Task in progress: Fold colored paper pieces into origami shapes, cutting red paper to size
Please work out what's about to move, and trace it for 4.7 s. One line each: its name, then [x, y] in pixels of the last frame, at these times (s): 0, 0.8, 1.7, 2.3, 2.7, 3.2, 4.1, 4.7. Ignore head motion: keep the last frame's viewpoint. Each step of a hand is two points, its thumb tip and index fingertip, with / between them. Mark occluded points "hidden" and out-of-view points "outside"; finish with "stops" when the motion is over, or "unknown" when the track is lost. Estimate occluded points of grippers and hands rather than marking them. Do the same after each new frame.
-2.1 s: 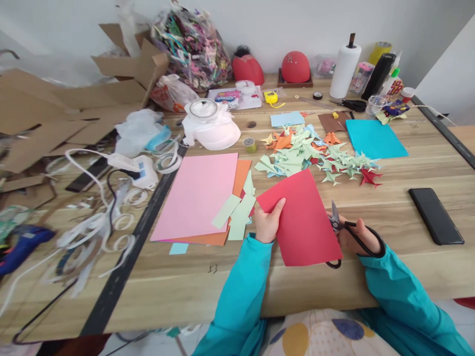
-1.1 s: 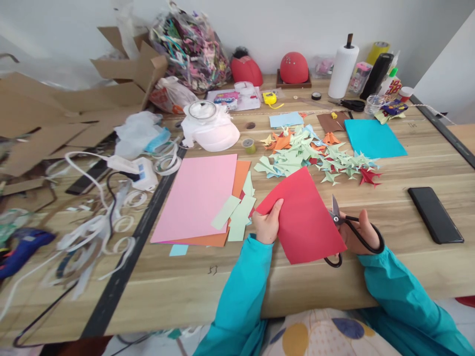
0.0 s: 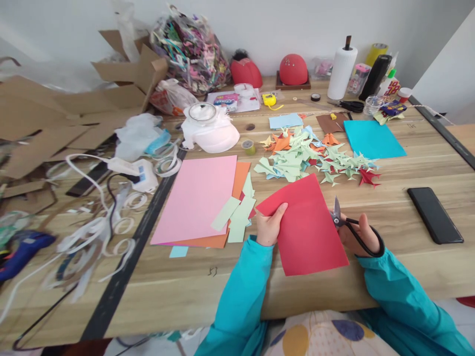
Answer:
left hand: [285, 202]/[282, 197] [286, 202]/[282, 196] [290, 203]/[288, 197] [293, 207]/[292, 203] [290, 205]/[289, 202] [289, 205]/[289, 206] stops

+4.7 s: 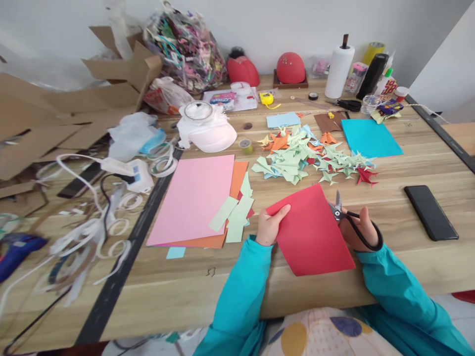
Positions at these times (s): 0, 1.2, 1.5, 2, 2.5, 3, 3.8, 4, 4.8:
red paper sheet: [310, 231] [316, 242] [315, 242] [316, 242] [317, 242] [317, 247] [313, 238] [308, 237] [304, 230]
black-handled scissors: [344, 218] [346, 220] [346, 220] [346, 220] [346, 218] [345, 217] [350, 212] [353, 210] [355, 211]
left hand: [291, 205]/[290, 205] [290, 207]/[293, 211] [294, 207]/[294, 210] [294, 208]/[295, 213] [295, 208]/[297, 213] [299, 211]/[300, 216] [292, 207]/[293, 210] [291, 207]/[291, 208] [284, 200]/[285, 199]
right hand: [364, 205]/[321, 203] [366, 208]/[323, 205] [365, 209]/[324, 206] [366, 208]/[322, 205] [366, 206]/[324, 203] [365, 206]/[325, 204] [375, 202]/[331, 194] [382, 198]/[335, 189] [349, 214]/[353, 204]

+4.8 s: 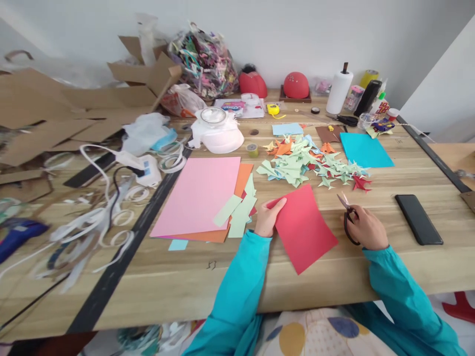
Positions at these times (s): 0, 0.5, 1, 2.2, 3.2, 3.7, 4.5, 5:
red paper sheet: [303, 228] [305, 226] [313, 222] [315, 219] [305, 210] [303, 211] stops
red paper sheet: hidden hidden [284, 203] [245, 216] stops
left hand: [287, 199]/[286, 199] [291, 206]/[287, 201] [298, 213]/[294, 202] [297, 224]/[306, 222] [289, 212]/[288, 217] [288, 219]/[280, 208] [305, 232]/[313, 220] [309, 239]/[311, 220]
right hand: [345, 216]/[349, 208] [333, 216]/[335, 204] [332, 206]/[333, 208] [332, 205]/[334, 206] [323, 214]/[324, 212] [323, 214]/[321, 207] stops

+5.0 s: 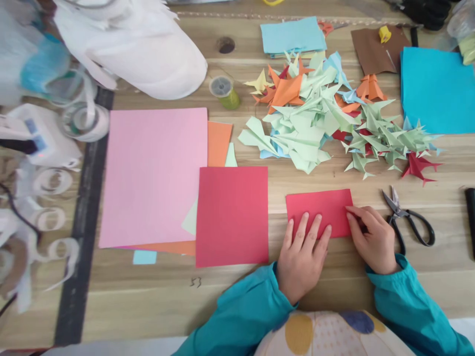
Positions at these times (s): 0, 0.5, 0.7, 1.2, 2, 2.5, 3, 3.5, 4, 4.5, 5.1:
left hand: [326, 249]/[331, 227] [328, 247]/[325, 220] [322, 237]/[317, 215] [324, 243]/[321, 216] [323, 241]/[321, 214] [320, 238]/[320, 214] [318, 238]/[319, 215] [318, 238]/[319, 215] [320, 238]/[320, 214] [323, 240]/[320, 214] [323, 240]/[320, 214]

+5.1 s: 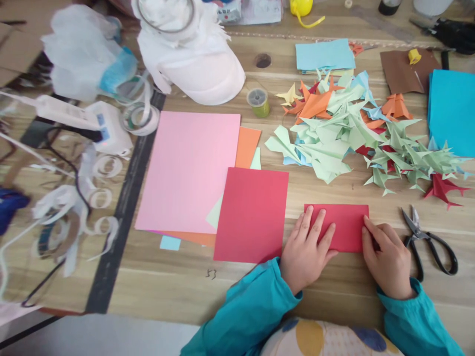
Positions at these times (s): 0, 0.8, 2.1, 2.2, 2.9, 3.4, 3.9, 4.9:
right hand: [365, 230]/[361, 218] [365, 230]/[361, 217] [365, 230]/[362, 218] [365, 230]/[362, 218] [365, 230]/[360, 217] [366, 230]/[361, 216] [366, 230]/[361, 215] [347, 238]/[364, 216]

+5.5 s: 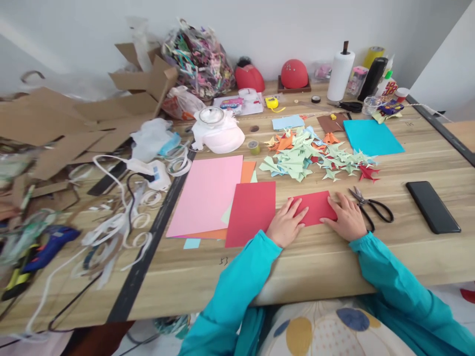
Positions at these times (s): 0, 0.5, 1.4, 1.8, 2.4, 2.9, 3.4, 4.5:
left hand: [302, 224]/[308, 209] [296, 228]/[305, 213] [308, 224]/[305, 200] [298, 228]/[305, 204] [322, 219]/[308, 197] [315, 222]/[307, 200] [314, 221]/[304, 200] [294, 225]/[295, 198]
right hand: [323, 218]/[328, 198] [333, 217]/[329, 198] [319, 216]/[329, 198] [335, 216]/[330, 199] [323, 210]/[329, 199] [319, 216]/[330, 199] [316, 218]/[329, 199] [335, 218]/[330, 193]

